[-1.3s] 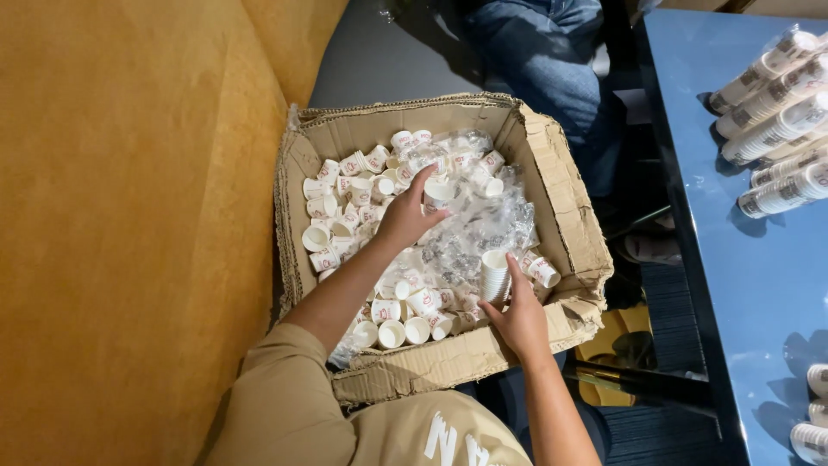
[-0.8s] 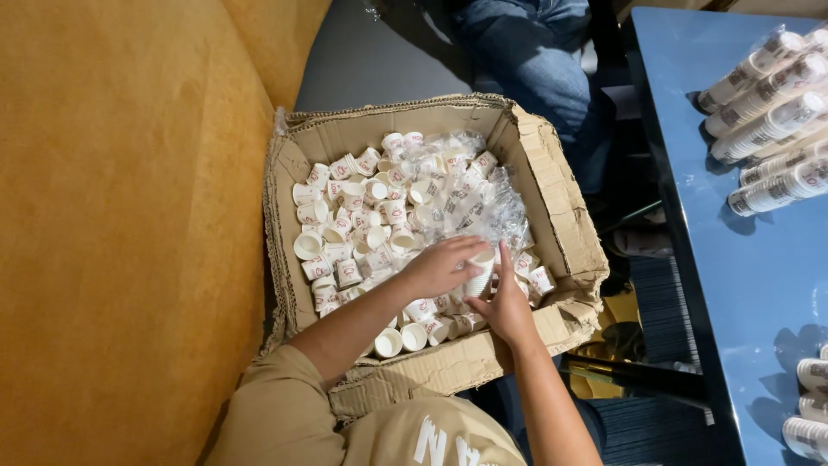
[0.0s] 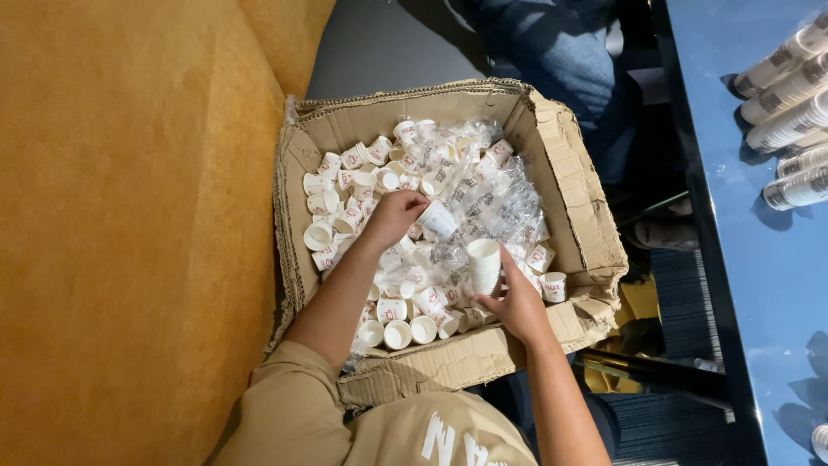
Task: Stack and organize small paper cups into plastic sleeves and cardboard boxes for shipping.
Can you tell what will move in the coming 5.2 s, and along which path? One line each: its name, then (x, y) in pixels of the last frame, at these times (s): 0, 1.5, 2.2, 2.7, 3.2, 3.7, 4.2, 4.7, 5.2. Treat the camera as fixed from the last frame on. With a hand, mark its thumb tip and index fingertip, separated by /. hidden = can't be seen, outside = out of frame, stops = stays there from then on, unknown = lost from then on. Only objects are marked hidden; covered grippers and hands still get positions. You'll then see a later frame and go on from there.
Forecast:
tall stack of paper cups: (484, 268) (488, 258) (489, 262) (486, 264) (530, 261) (539, 266) (545, 265) (541, 263) (497, 269)
small white paper cup: hidden hidden hidden hidden hidden hidden hidden (403, 173) (487, 217)
left hand: (427, 209)/(428, 208) (482, 251)/(473, 246) (489, 242)/(482, 247) (485, 239)/(478, 244) (450, 217)/(435, 185) (471, 222)/(474, 217) (465, 204)/(465, 195) (406, 191)/(407, 188) (478, 206)/(490, 196)
right hand: (478, 300)/(504, 239) (478, 302)/(498, 253) (474, 298)/(512, 240) (475, 300)/(506, 248) (507, 278)/(566, 249) (533, 273)/(589, 255) (538, 273)/(594, 255) (533, 275)/(590, 252) (489, 296)/(527, 248)

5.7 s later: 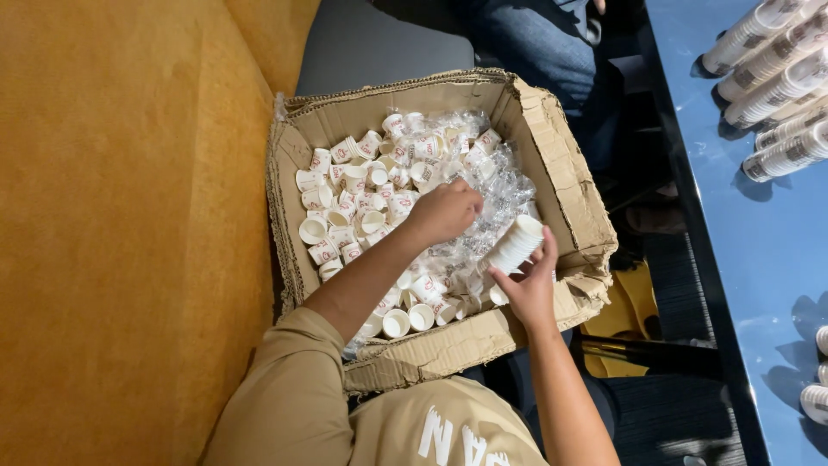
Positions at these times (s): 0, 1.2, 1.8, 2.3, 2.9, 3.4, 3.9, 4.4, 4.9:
tall stack of paper cups: (512, 247) (592, 220) (591, 210) (529, 215) (485, 223) (494, 224) (513, 219) (501, 234) (468, 269)
clear plastic sleeve: hidden (483, 228) (500, 235) (492, 240) (484, 228) (491, 229) (512, 224) (501, 237) (468, 266)
left hand: (475, 214)/(483, 214) (481, 223)/(476, 207) (502, 261)/(496, 211) (512, 260)/(506, 209) (495, 232)/(486, 185) (493, 232)/(489, 193) (486, 236)/(482, 182) (508, 264)/(501, 198) (472, 226)/(487, 224)
right hand: (489, 273)/(540, 228) (594, 230)/(653, 213) (552, 239)/(690, 202) (512, 248)/(579, 198) (493, 258)/(495, 233) (511, 245)/(506, 232) (526, 235)/(539, 233) (519, 244)/(542, 221) (541, 233)/(553, 220)

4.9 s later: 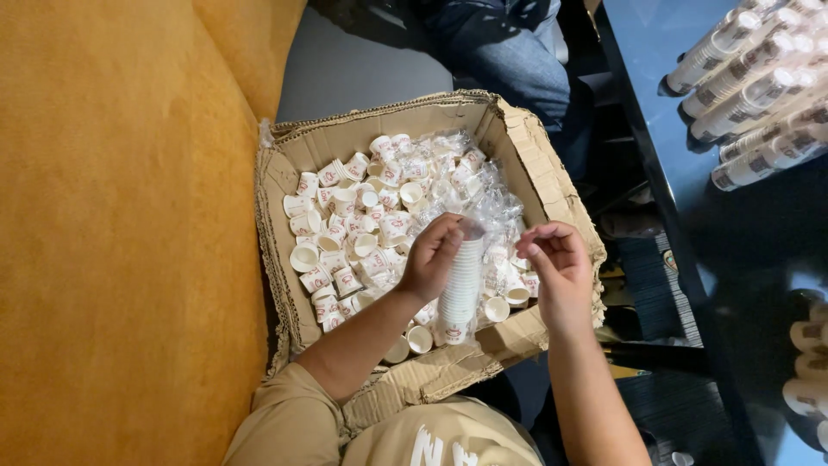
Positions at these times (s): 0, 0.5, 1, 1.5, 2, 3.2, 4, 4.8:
tall stack of paper cups: (461, 285) (460, 304) (443, 314) (456, 298) (432, 282) outside (819, 360) (819, 360)
clear plastic sleeve: (461, 282) (460, 299) (443, 312) (456, 296) (432, 282) outside (819, 360) (819, 360)
left hand: (462, 242)/(477, 239) (449, 225)/(462, 220) (448, 221)/(463, 205) (454, 216)/(464, 225) (430, 199)/(443, 212) (419, 215)/(425, 217) (441, 268)/(435, 244) (482, 269)/(484, 261)
right hand: (530, 246)/(541, 233) (479, 268)/(508, 231) (466, 265)/(495, 229) (477, 238)/(482, 221) (464, 250)/(461, 225) (780, 346)/outside (595, 260)/(622, 243) (499, 255)/(504, 249)

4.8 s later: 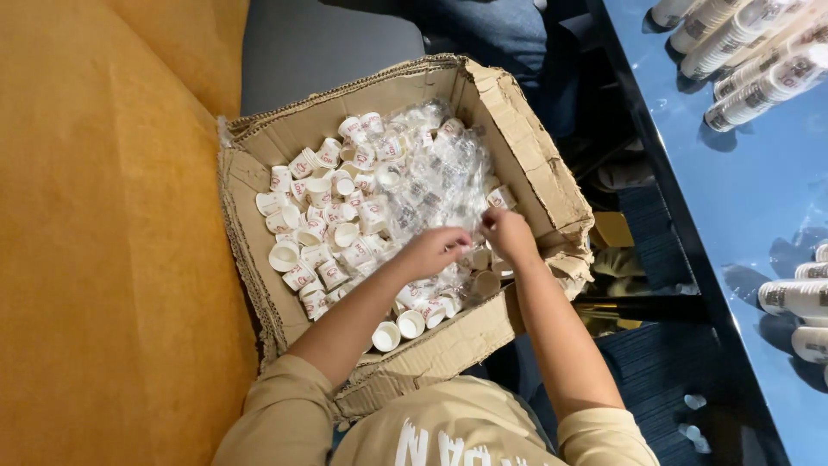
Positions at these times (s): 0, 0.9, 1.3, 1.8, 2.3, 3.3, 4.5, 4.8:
short stack of paper cups: hidden (487, 217) (455, 232) (459, 223) (459, 235) (524, 192) (502, 195) (470, 218)
small white paper cup: hidden (439, 203) (448, 229) hidden hidden hidden hidden hidden
left hand: (464, 250)/(466, 241) (431, 198)/(421, 184) (447, 231)/(443, 224) (436, 229)/(433, 223) (417, 224)/(417, 223) (487, 202)/(487, 180) (461, 204)/(459, 204) (466, 211)/(467, 205)
right hand: (481, 232)/(486, 225) (479, 225)/(508, 187) (452, 249)/(456, 202) (454, 245)/(460, 205) (456, 254)/(462, 211) (513, 198)/(540, 181) (489, 208)/(520, 182) (463, 236)/(481, 199)

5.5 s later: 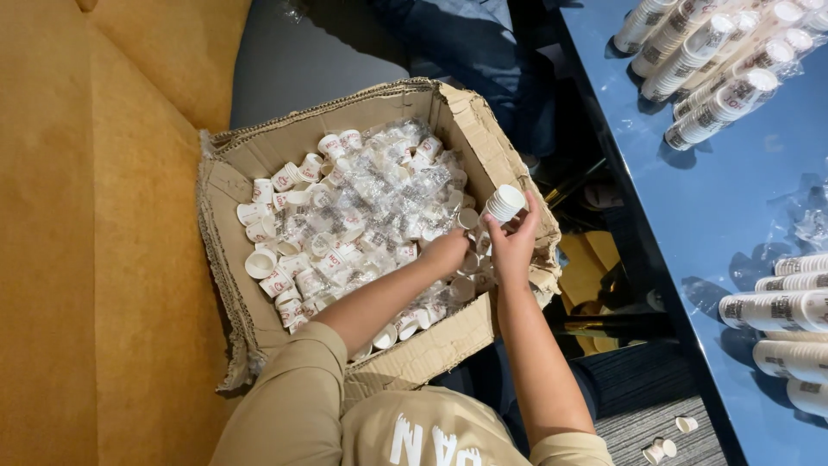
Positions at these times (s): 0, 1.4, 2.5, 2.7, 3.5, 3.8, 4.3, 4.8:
short stack of paper cups: (503, 205) (487, 209) (493, 214) (490, 216) (451, 230) (448, 228) (461, 226) (480, 213)
pile of clear plastic sleeves: (382, 194) (382, 194) (382, 194) (382, 194) (382, 194) (382, 194) (378, 202) (429, 273)
small white paper cup: hidden hidden (442, 240) (444, 238) (445, 217) hidden hidden hidden
left hand: (462, 255)/(464, 252) (426, 236)/(427, 230) (446, 260)/(441, 242) (444, 249)/(443, 236) (444, 221)/(445, 204) (417, 210)/(418, 187) (335, 196)/(303, 185) (430, 269)/(437, 255)
right hand: (487, 216)/(526, 192) (474, 226)/(504, 196) (472, 229)/(514, 194) (469, 232)/(511, 196) (449, 258)/(458, 216) (447, 257)/(461, 208) (455, 250)/(471, 207) (466, 237)/(497, 199)

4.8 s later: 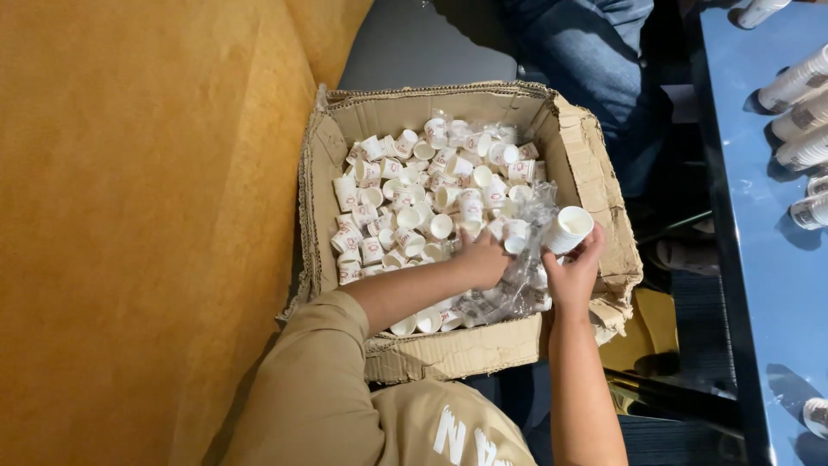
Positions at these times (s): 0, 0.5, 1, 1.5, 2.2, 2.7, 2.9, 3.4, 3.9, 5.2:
short stack of paper cups: (567, 230) (568, 231) (549, 230) (503, 253) (524, 236) (526, 233) (526, 234) (523, 245) stops
pile of clear plastic sleeves: (515, 269) (498, 261) stops
small white paper cup: hidden hidden (471, 209) (484, 166) hidden hidden hidden hidden hidden hidden
left hand: (493, 270)/(504, 260) (441, 190)/(444, 187) (463, 216)/(464, 208) (483, 188)/(479, 178) (484, 182)/(488, 178) (506, 176)/(510, 173) (498, 177)/(497, 173) (507, 245)/(516, 226) (368, 174)/(355, 171) (451, 225)/(460, 201)
right hand: (544, 249)/(590, 221) (545, 249)/(595, 222) (532, 252)/(569, 216) (512, 279)/(514, 231) (519, 265)/(539, 218) (524, 261)/(546, 217) (524, 261)/(545, 218) (516, 273)/(533, 222) stops

